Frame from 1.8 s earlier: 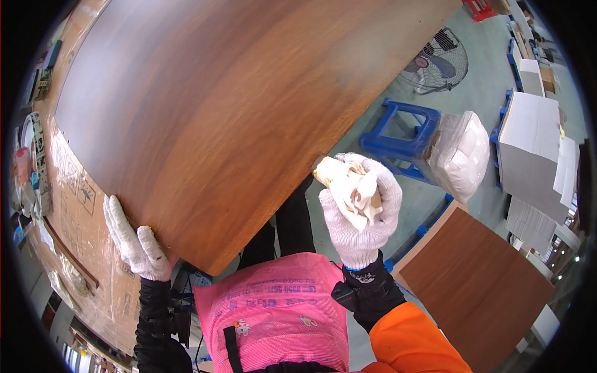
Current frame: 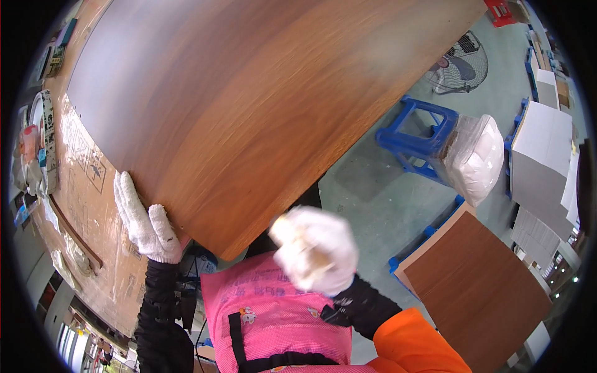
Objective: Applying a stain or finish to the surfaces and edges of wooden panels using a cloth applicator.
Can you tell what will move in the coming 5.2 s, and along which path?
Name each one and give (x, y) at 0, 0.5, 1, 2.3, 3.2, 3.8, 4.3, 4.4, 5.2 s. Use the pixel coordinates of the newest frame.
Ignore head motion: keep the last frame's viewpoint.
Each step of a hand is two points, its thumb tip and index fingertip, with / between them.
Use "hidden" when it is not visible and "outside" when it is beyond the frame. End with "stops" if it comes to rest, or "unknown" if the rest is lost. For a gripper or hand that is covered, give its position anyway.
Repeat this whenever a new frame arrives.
white cloth bundle with stain applicator: (298, 250) (325, 227) (314, 239) (287, 269) (291, 264) (327, 233) (406, 131) (410, 114) (250, 236)
right hand: (289, 249)/(303, 241) (297, 233)/(319, 215) (282, 253)/(315, 228) (270, 269)/(282, 254) (275, 266)/(291, 246) (307, 244)/(340, 209) (392, 148)/(415, 111) (397, 131)/(419, 99) (254, 254)/(247, 235)

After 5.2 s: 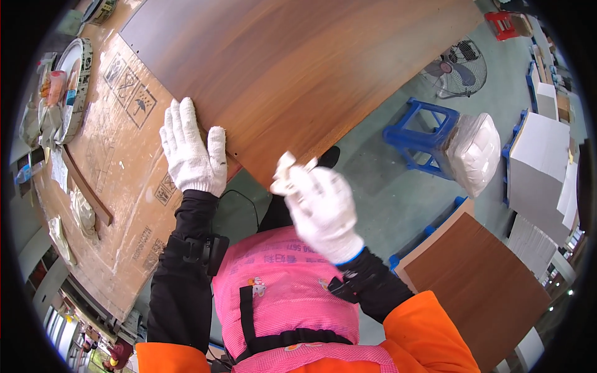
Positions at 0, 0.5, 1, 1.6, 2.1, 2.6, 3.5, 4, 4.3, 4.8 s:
white cloth bundle with stain applicator: (293, 177) (382, 112) (376, 94) (321, 124) (428, 125) (493, 48) (475, 54) (492, 31) (481, 39) (495, 35)
left hand: (216, 129)/(186, 100) (214, 128)/(185, 100) (201, 130)/(175, 103) (182, 122)/(159, 102) (219, 177)/(182, 149) (333, 126)/(324, 59) (327, 129)/(321, 70) (319, 135)/(315, 70) (321, 135)/(315, 72) (315, 135)/(317, 70)
right hand: (292, 199)/(293, 174) (371, 128)/(383, 107) (370, 113)/(368, 102) (319, 146)/(316, 128) (427, 126)/(430, 111) (488, 45)/(492, 44) (460, 61)/(482, 40) (486, 29)/(496, 30) (478, 39)/(480, 31) (491, 34)/(496, 34)

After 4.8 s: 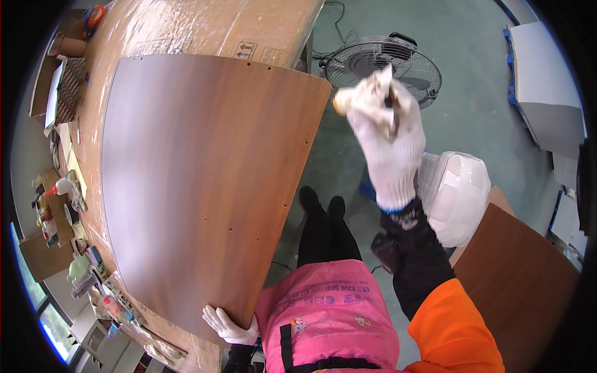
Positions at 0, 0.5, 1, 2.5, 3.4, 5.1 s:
white cloth bundle with stain applicator: (370, 100) (288, 271) (352, 111) (339, 158) (329, 51) (334, 70)
left hand: (247, 316)/(217, 307) (248, 316)/(218, 307) (249, 316)/(218, 307) (250, 317)/(219, 310) (298, 294)/(309, 274) (202, 240)/(177, 246)
right hand: (357, 117)/(378, 83) (288, 265)/(285, 247) (334, 134)/(354, 98) (325, 175)/(339, 138) (322, 66)/(320, 35) (345, 92)/(315, 57)

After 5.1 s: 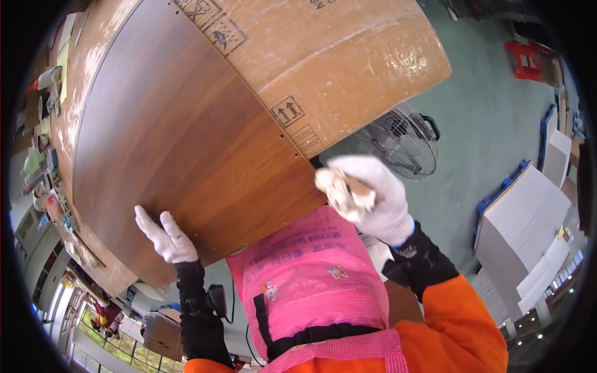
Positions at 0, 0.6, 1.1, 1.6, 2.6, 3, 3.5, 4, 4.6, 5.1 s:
white cloth bundle with stain applicator: (344, 192) (353, 209) (338, 190) (329, 156) (255, 45) outside outside (249, 47) (255, 12) outside
left hand: (165, 215)/(140, 206) (166, 210)/(141, 203) (167, 210)/(142, 203) (170, 210)/(145, 202) (183, 209)/(152, 204) (185, 216)/(157, 208) (188, 218)/(159, 210) (184, 217)/(156, 209) (185, 217)/(157, 209) (191, 222)/(162, 214)
right hand: (338, 210)/(341, 173) (344, 217)/(348, 185) (333, 198)/(332, 164) (318, 170)/(314, 126) (249, 69)/(245, 24) outside outside (247, 66)/(235, 31) (244, 30)/outside outside

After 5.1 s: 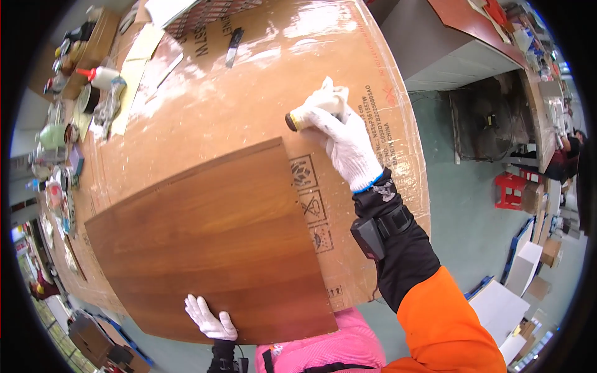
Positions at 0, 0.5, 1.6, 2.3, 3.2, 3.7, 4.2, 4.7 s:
white cloth bundle with stain applicator: (319, 106) (340, 120) (312, 177) (362, 140) (383, 247) outside outside outside
left hand: (224, 312)/(198, 297) (199, 215)/(174, 190) (250, 170)/(245, 161) (263, 167)/(257, 162) (269, 146)/(259, 145) (358, 363)/(367, 347) (271, 359)/(281, 352) outside
right hand: (315, 112)/(314, 102) (354, 119)/(331, 102) (305, 189)/(304, 154) (367, 156)/(367, 126) (384, 273)/(371, 237) outside outside outside

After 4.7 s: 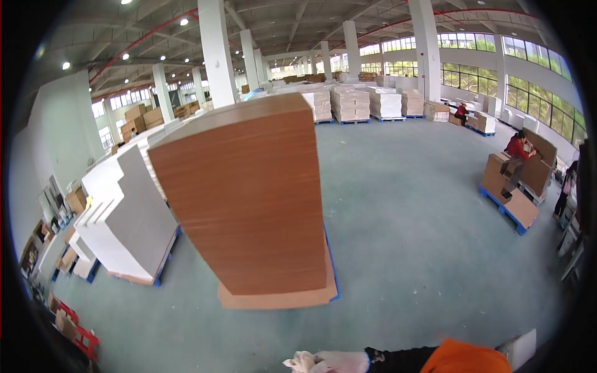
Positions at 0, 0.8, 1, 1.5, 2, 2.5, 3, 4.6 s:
white cloth bundle with stain applicator: (301, 363) (384, 224) (397, 202) (381, 166) (352, 147) (324, 136) (312, 119) (304, 99)
left hand: outside (395, 264)/(394, 266) (378, 260)/(377, 264) (371, 217)/(367, 224) (327, 145)/(327, 142) (293, 107)/(288, 102) (297, 113)/(290, 108) (302, 107)/(295, 106)
right hand: outside (389, 229)/(381, 224) (400, 202)/(392, 200) (384, 172)/(379, 170) (353, 148)/(348, 148) (327, 134)/(322, 138) (314, 119)/(310, 120) (303, 100)/(300, 94)

